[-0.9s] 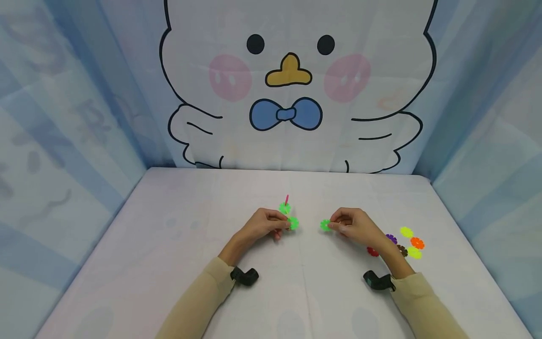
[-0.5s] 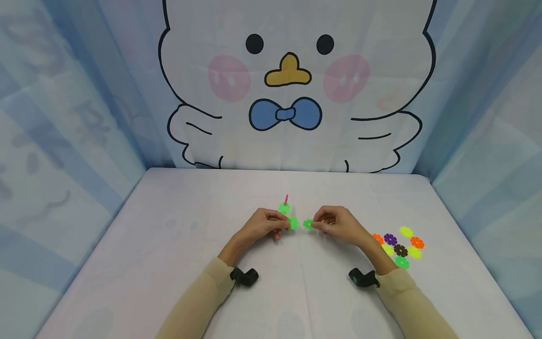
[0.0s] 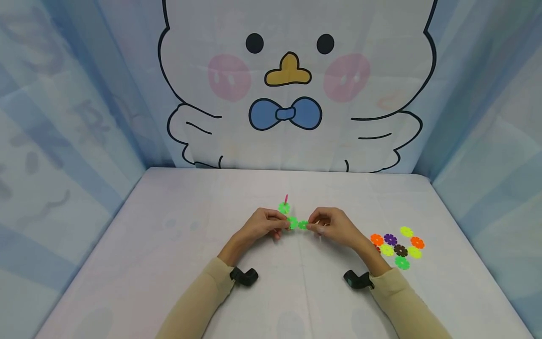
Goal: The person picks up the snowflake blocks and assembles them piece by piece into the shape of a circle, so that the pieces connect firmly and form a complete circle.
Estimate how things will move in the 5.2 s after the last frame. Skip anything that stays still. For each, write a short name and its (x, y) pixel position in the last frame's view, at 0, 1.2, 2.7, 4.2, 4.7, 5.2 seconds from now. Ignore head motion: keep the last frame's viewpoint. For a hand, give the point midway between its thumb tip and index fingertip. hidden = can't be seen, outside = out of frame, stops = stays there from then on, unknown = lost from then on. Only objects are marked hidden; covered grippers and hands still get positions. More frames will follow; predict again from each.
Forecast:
right hand: (309, 226) (303, 229) (302, 229) (377, 241) stops

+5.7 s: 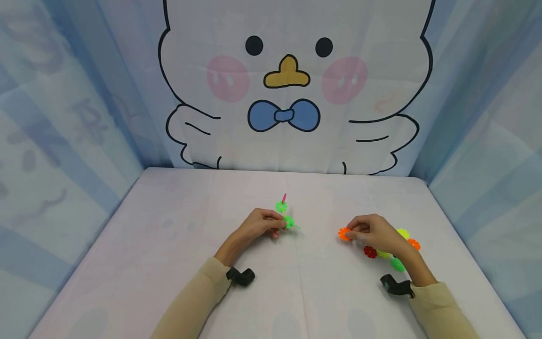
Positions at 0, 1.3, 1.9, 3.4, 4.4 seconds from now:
orange snowflake block: (345, 234) (307, 233) (305, 233) (302, 229) (292, 229)
right hand: (347, 234) (310, 232) (306, 233) (304, 229) (297, 230)

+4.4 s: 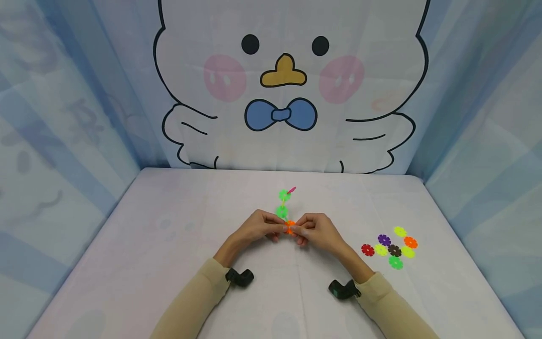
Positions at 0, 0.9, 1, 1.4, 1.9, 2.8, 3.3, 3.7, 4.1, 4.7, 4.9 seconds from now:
red snowflake block: (368, 250) (368, 250) (367, 250) (368, 248) (368, 249) (320, 230) (300, 228) stops
right hand: (295, 230) (365, 244) (367, 247) (368, 250) (369, 248) (324, 231) (304, 229) (301, 229) stops

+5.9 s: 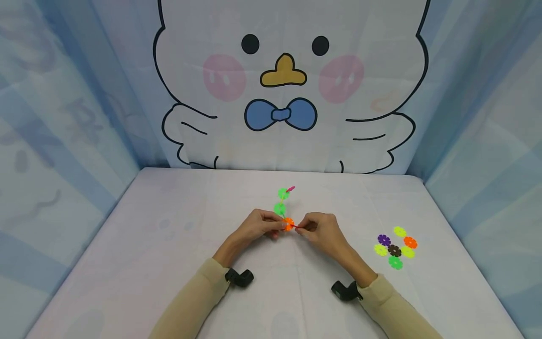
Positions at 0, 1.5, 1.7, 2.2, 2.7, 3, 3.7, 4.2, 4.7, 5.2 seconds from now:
purple snowflake block: (384, 240) (384, 240) (383, 239) (384, 239) (384, 239) (384, 239) (335, 230) (308, 231) (301, 231) (300, 232)
right hand: (298, 229) (375, 232) (384, 236) (385, 240) (387, 240) (387, 240) (339, 229) (312, 231) (305, 231) (303, 233)

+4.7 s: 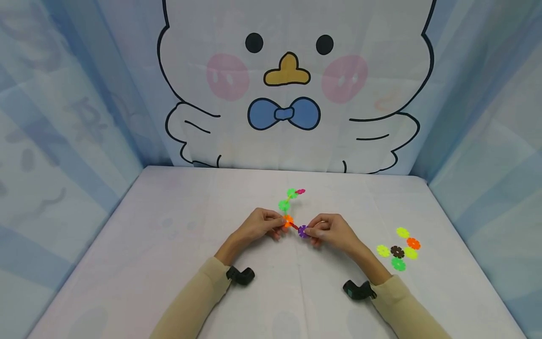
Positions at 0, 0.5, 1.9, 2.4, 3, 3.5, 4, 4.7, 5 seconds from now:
green, yellow and pink snowflake block chain: (289, 199) (289, 199) (288, 199) (288, 199) (289, 195) (299, 195) stops
left hand: (288, 222) (288, 222) (288, 223) (288, 224) (290, 224) (293, 232) stops
right hand: (307, 231) (306, 232) (305, 233) (305, 233) (306, 230) (301, 232) (308, 228) (387, 221) (405, 231)

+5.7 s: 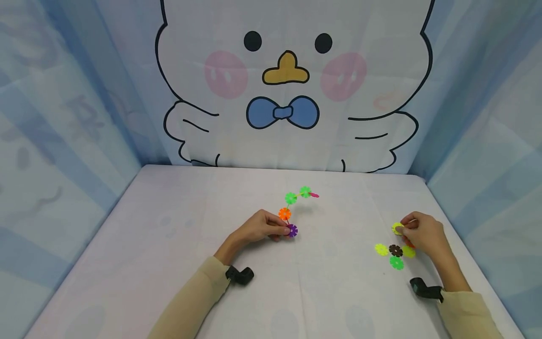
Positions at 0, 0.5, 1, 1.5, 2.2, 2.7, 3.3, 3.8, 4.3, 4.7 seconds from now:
yellow snowflake block: (398, 229) (351, 223) (315, 226) (300, 228) stops
right hand: (399, 227) (353, 222) (319, 227) (305, 229) (302, 229) stops

